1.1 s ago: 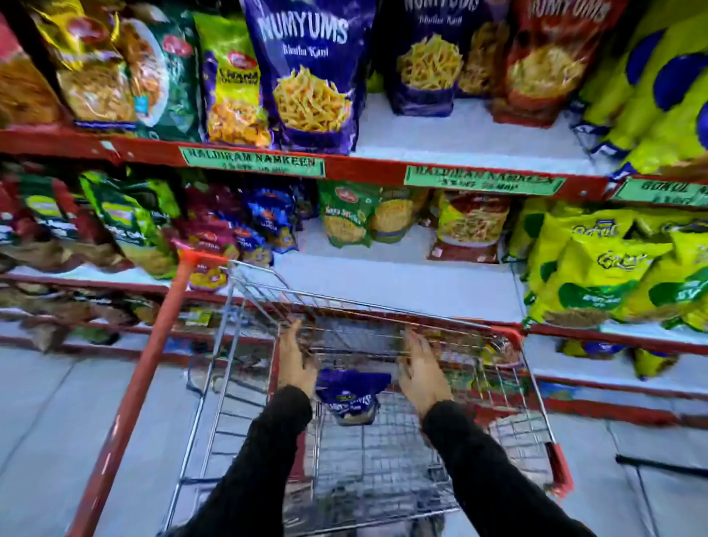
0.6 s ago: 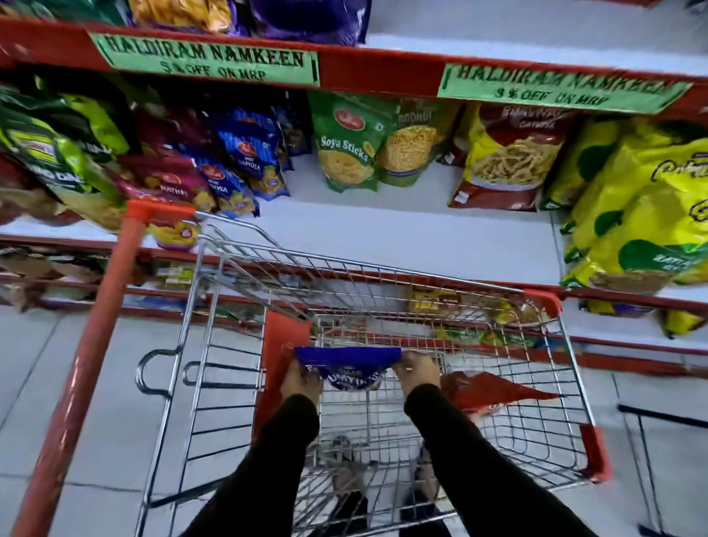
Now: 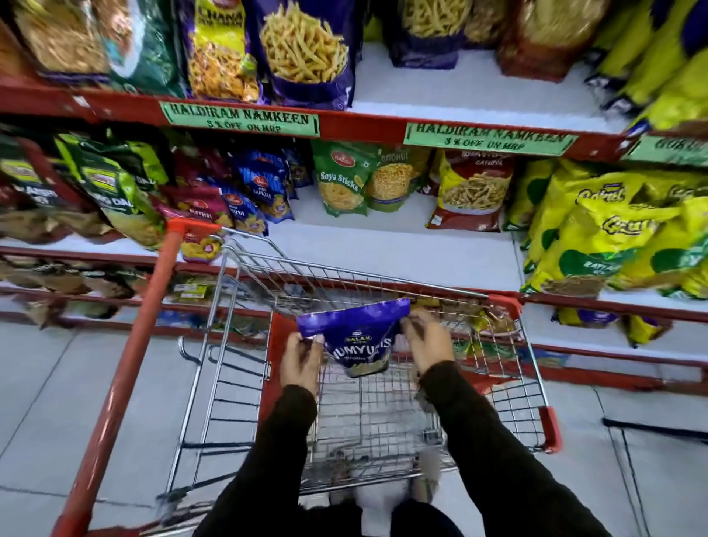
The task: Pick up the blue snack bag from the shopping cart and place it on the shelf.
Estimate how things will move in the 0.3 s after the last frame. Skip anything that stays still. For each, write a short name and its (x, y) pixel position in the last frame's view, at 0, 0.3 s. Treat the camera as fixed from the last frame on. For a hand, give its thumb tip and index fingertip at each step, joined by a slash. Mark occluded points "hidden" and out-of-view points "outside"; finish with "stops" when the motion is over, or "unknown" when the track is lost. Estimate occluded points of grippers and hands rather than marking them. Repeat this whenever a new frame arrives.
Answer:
blue Numyums snack bag: (356, 337) (370, 316)
left hand: (322, 338)/(319, 340) (323, 285)/(318, 290)
right hand: (407, 323)/(403, 319) (426, 283)/(421, 283)

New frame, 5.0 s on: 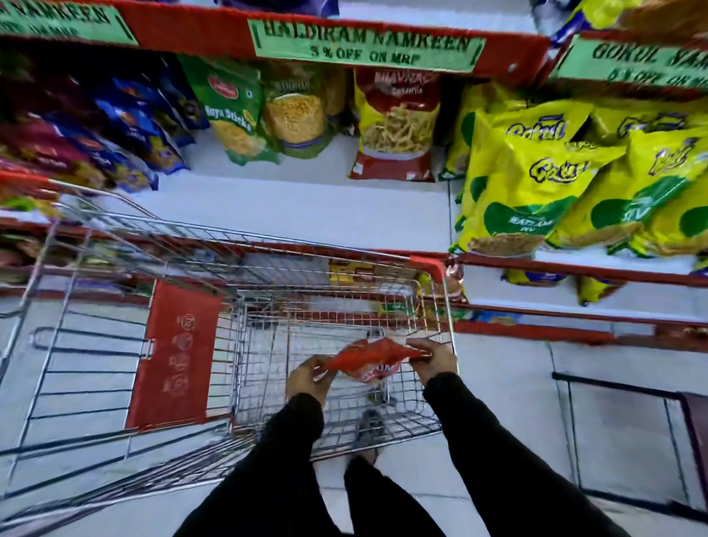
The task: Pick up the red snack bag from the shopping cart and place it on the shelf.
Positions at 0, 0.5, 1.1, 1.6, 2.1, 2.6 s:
red Numyums snack bag: (373, 359) (370, 347) (407, 185) outside outside outside
left hand: (325, 372)/(335, 370) (328, 338)/(327, 337) (326, 139)/(314, 140) outside outside outside
right hand: (414, 364)/(402, 353) (420, 340)/(422, 336) (501, 162)/(509, 159) outside outside outside

